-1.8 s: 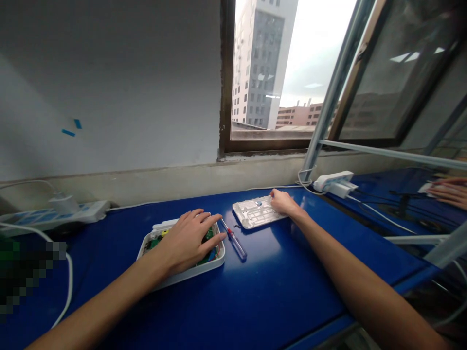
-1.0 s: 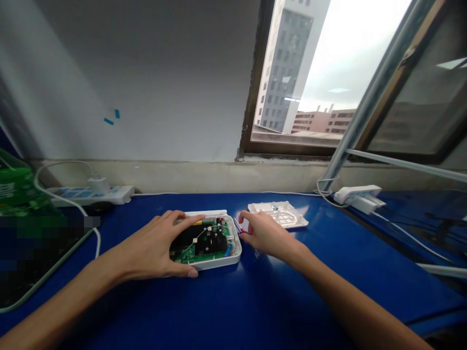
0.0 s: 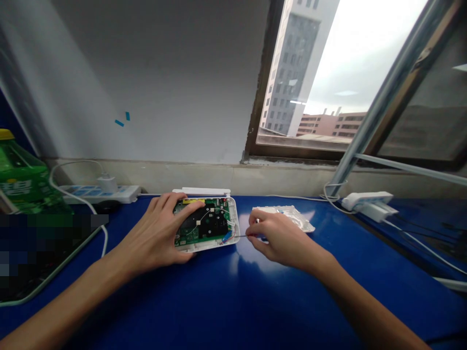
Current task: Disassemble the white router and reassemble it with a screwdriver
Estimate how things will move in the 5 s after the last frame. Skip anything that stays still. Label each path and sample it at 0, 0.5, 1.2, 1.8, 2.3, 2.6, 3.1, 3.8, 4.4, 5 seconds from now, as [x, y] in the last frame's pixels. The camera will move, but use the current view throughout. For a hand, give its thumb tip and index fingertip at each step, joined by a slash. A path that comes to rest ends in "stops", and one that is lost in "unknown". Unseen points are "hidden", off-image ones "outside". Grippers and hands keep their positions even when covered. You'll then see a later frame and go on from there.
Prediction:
white router housing: [203, 227] [202, 239] [201, 247] [203, 248] [204, 251] [204, 251] [201, 257] [194, 264] stops
green circuit board: [202, 224] [201, 234] [201, 239] [203, 240] [205, 244] [205, 244] [204, 249] [202, 251] [202, 231] [205, 227]
clear-handled screwdriver: [252, 235] [251, 233] [258, 228] hidden hidden hidden hidden hidden [245, 247] [245, 247]
blue fiber connector: [227, 236] [232, 236] [233, 244] [235, 247] [237, 252] [236, 253] [237, 257] [235, 268] [231, 268] [231, 257]
left hand: [191, 247]/[204, 205] [194, 259]/[199, 210] [192, 256]/[197, 226] [195, 259]/[195, 233] [198, 264]/[194, 239] [197, 263]/[195, 236] [197, 251]/[203, 219] [194, 220]/[197, 229] [194, 211]/[187, 211] [195, 212]/[187, 210]
right hand: [252, 237]/[248, 241] [247, 231]/[247, 237] [255, 223]/[258, 232] [241, 221]/[243, 229] [225, 230]/[226, 230] [226, 229]/[226, 232] [227, 232]/[224, 232] [229, 231]/[226, 233] [228, 224]/[229, 204] [235, 214]/[230, 215]

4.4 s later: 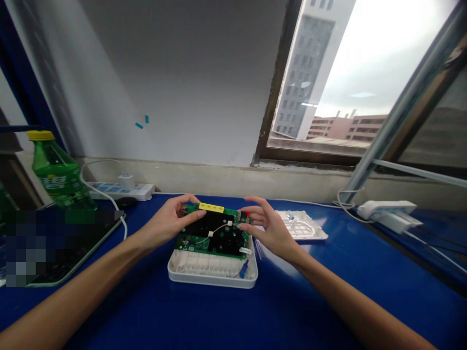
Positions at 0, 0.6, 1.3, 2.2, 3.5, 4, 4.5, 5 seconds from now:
green circuit board: [215, 231] [218, 227] [222, 233] [222, 234] [212, 222] [213, 220] [212, 221] [210, 232]
blue fiber connector: [244, 269] [244, 258] [242, 258] hidden [245, 246] [249, 223] [256, 217] hidden
left hand: [208, 212]/[201, 211] [210, 212]/[201, 210] [208, 233]/[210, 223] [194, 227]/[211, 219] [210, 215]/[210, 205] [210, 213]/[209, 202] [210, 214]/[209, 204] [209, 222]/[207, 213]
right hand: [241, 226]/[241, 206] [248, 217]/[242, 217] [247, 238]/[239, 237] [254, 230]/[239, 225] [247, 224]/[248, 229] [248, 221]/[250, 226] [252, 215]/[252, 217] [253, 233]/[244, 230]

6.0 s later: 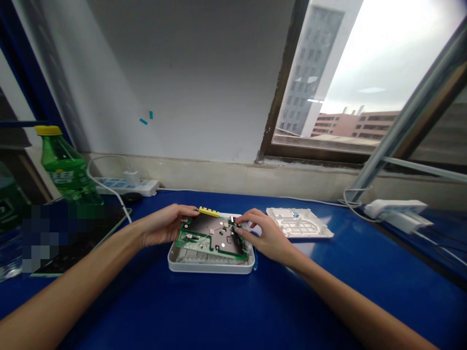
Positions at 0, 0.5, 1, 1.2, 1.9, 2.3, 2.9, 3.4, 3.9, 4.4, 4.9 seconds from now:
white router housing: [212, 253] [212, 253] [212, 253] [212, 253] [218, 252] [219, 252] stops
green circuit board: [212, 236] [218, 236] [218, 243] [219, 243] [220, 246] [221, 247] [221, 248] stops
left hand: [203, 215]/[209, 214] [207, 212]/[211, 217] [204, 216]/[201, 222] [196, 205]/[194, 206] [192, 251]/[203, 224] [185, 277]/[207, 223] [187, 284]/[208, 224] [188, 285]/[207, 224] [187, 284]/[206, 223] [190, 275]/[207, 224] [197, 271]/[207, 228]
right hand: [238, 229]/[235, 225] [240, 223]/[240, 224] [241, 226]/[241, 229] [241, 227]/[240, 229] [242, 227]/[241, 230] [243, 227]/[241, 231] stops

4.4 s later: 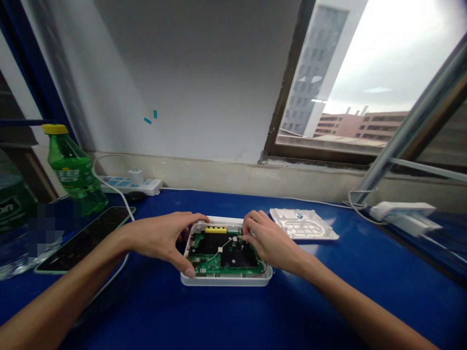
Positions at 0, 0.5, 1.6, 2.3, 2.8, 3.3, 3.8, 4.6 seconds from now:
left hand: [195, 276]/[211, 224] [201, 271]/[210, 228] [201, 272]/[206, 241] [196, 277]/[207, 236] [188, 288]/[209, 231] [187, 286]/[209, 229] [187, 285]/[208, 231] [189, 286]/[211, 234]

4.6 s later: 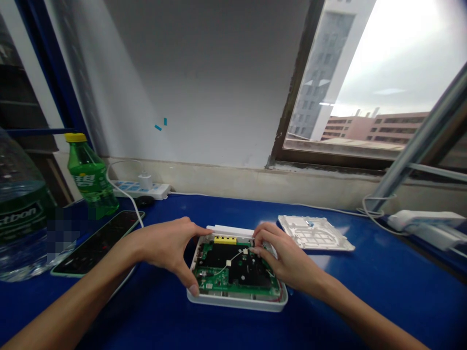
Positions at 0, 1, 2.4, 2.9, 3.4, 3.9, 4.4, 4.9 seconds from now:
white perforated router cover: [315, 233] [315, 233] [315, 233] [315, 233] [315, 233] [315, 233] [315, 233] [325, 236]
left hand: [197, 296]/[219, 241] [202, 292]/[219, 236] [211, 273]/[215, 238] [209, 274]/[218, 231] [223, 285]/[230, 234] [222, 282]/[233, 231] [261, 297]/[271, 240] [250, 274]/[260, 233]
right hand: [258, 247]/[257, 251] [259, 250]/[257, 250] [254, 245]/[259, 240] [268, 224]/[272, 228] [260, 261]/[255, 239] [274, 225]/[270, 222] [315, 256]/[299, 213] [319, 253]/[304, 215]

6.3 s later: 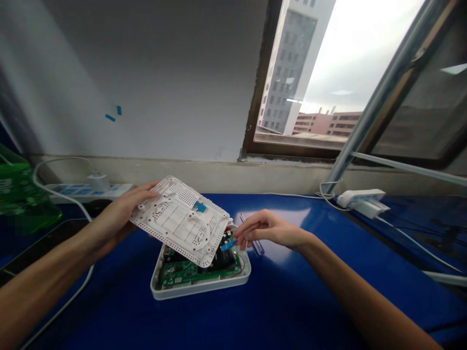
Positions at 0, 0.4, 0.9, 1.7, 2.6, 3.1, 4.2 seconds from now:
white perforated router cover: [181, 218] [180, 219] [183, 210] [188, 225] [190, 229] [188, 231] [186, 230]
blue fiber connector: [228, 245] [233, 229] [236, 217] [222, 215] [216, 214] stops
right hand: [246, 240]/[237, 239] [233, 231]/[230, 228] [225, 223]/[225, 219] [234, 220]/[228, 224] [226, 219]/[223, 222] [225, 222]/[222, 224] [223, 223]/[220, 219]

